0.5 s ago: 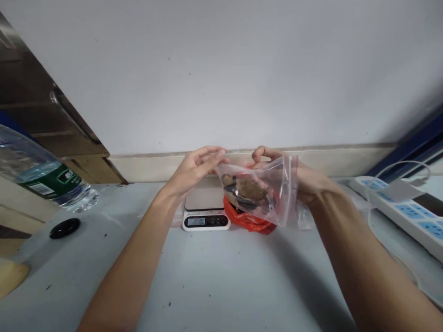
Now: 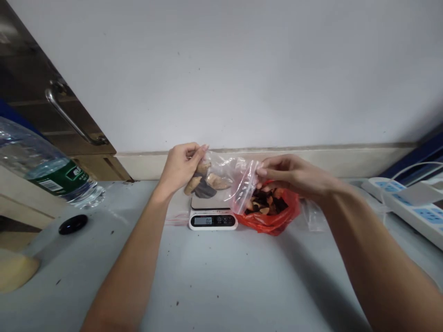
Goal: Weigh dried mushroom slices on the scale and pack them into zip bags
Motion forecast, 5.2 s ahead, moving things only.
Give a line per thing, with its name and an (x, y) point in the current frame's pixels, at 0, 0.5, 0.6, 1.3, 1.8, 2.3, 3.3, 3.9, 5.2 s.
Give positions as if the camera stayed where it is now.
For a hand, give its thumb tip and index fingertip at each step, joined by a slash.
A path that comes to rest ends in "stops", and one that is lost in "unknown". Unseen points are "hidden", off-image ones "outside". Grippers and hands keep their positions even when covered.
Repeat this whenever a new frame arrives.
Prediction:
clear zip bag with red seal: (221, 180) (219, 186) (216, 193) (217, 195) (226, 190) (261, 158) (246, 138) (160, 201) (178, 202)
left hand: (213, 143)/(201, 164) (205, 156)/(199, 164) (214, 162)/(209, 166) (226, 189)/(222, 200) (233, 172)/(233, 182) (229, 153)/(224, 145) (217, 125)/(215, 129) (156, 189)/(150, 195) (185, 178)/(187, 171)
right hand: (251, 174)/(256, 180) (235, 191)/(252, 191) (231, 190)/(248, 193) (227, 191)/(243, 195) (240, 191)/(235, 195) (260, 176)/(253, 129) (261, 166)/(264, 169) (167, 223)/(166, 229) (276, 183)/(267, 182)

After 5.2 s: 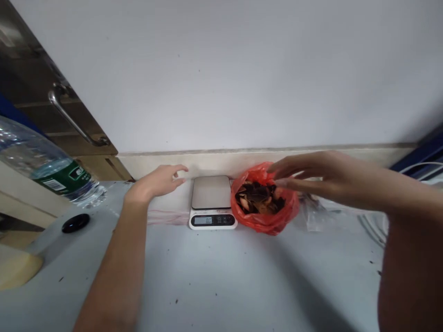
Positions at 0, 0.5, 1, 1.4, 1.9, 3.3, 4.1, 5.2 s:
clear zip bag with red seal: (338, 196) (338, 196) (324, 167) (269, 167) (229, 172) (223, 191) (255, 157) (252, 144)
left hand: (185, 178)/(187, 171) (275, 197)/(272, 207) (273, 192)/(268, 203) (258, 155)/(247, 160) (226, 146)/(215, 147) (226, 187)/(225, 196) (235, 155)/(226, 143) (234, 124)/(229, 125)

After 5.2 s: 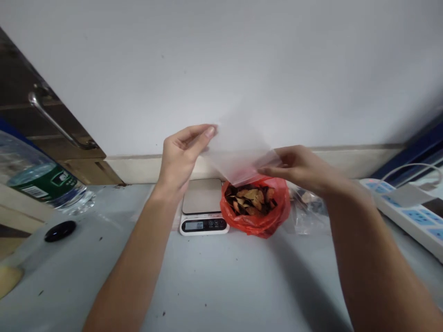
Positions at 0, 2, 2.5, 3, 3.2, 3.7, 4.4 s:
clear zip bag with red seal: (241, 148) (159, 207) stops
clear zip bag with red seal: (331, 201) (331, 201) (341, 206) (334, 176) hidden (219, 183) (197, 200)
left hand: (220, 129)/(215, 129) (254, 186)/(259, 190) (264, 196)/(267, 204) (253, 181)/(261, 176) (252, 172)/(251, 153) (214, 150)/(197, 155) (211, 179)/(202, 178)
right hand: (255, 172)/(255, 173) (305, 183)/(306, 175) (303, 189)/(306, 188) (324, 161)/(325, 165) (269, 172)/(270, 169) (240, 180)/(254, 183) (215, 195)/(234, 195)

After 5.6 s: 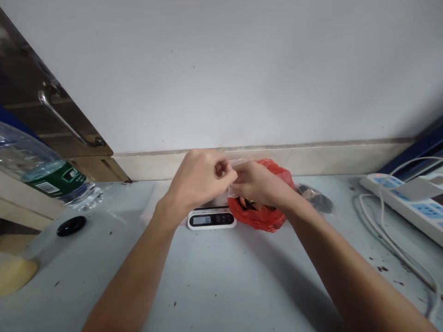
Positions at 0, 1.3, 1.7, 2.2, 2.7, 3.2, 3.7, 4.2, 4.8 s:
clear zip bag with red seal: (227, 183) (265, 165) (253, 146) (205, 163) (160, 200) (157, 206) (164, 204) (169, 204) (169, 204)
clear zip bag with red seal: (313, 201) (313, 201) (313, 201) (313, 201) (313, 201) (313, 201) (313, 201) (313, 201) (327, 186)
left hand: (224, 169)/(222, 181) (265, 144)/(269, 143) (233, 119)/(227, 121) (191, 153)/(177, 149) (155, 190)/(147, 196) (173, 198)/(180, 191) (185, 203)/(187, 185) (182, 186)/(184, 174) (272, 196)/(271, 195)
right hand: (231, 189)/(223, 189) (271, 187)/(264, 181) (268, 174)/(264, 175) (228, 168)/(236, 158) (161, 216)/(159, 223) (165, 229)/(163, 231) (169, 234)/(166, 229) (232, 198)/(223, 196) unknown

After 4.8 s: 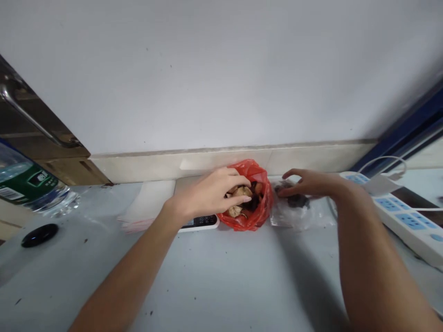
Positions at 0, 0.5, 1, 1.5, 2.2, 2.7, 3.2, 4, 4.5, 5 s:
clear zip bag with red seal: (288, 193) (305, 174) (229, 180) (201, 189) (198, 195) (199, 186) (215, 173) (233, 163) (231, 153) (235, 148)
left hand: (249, 197)/(249, 196) (235, 152)/(239, 158) (216, 164)/(214, 163) (187, 170)/(184, 153) (212, 195)/(210, 204) (196, 181)/(195, 188) (202, 154)/(204, 159) (229, 146)/(224, 149) (230, 153)/(222, 142) (236, 162)/(232, 148)

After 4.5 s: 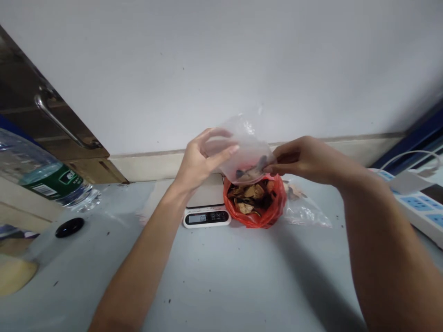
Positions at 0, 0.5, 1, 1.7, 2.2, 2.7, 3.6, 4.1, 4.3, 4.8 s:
clear zip bag with red seal: (244, 149) (248, 144) (259, 150) (265, 174) (244, 156) (243, 168) (235, 160) (204, 161) (184, 159) (162, 203)
left hand: (243, 149)/(234, 139) (248, 158)/(244, 145) (246, 166)/(247, 161) (243, 168)/(242, 160) (237, 145)/(234, 149) (238, 152)/(233, 157) (216, 132)/(209, 143) (174, 144)/(173, 146) (156, 155)/(154, 165) (162, 198)/(148, 197)
right hand: (262, 170)/(269, 175) (262, 164)/(270, 170) (257, 168)/(263, 174) (258, 173)/(258, 167) (248, 174)/(251, 177) (244, 169)/(248, 172) (248, 168)/(258, 162) (224, 159)/(229, 155) (207, 158)/(201, 155) (158, 226)/(156, 226)

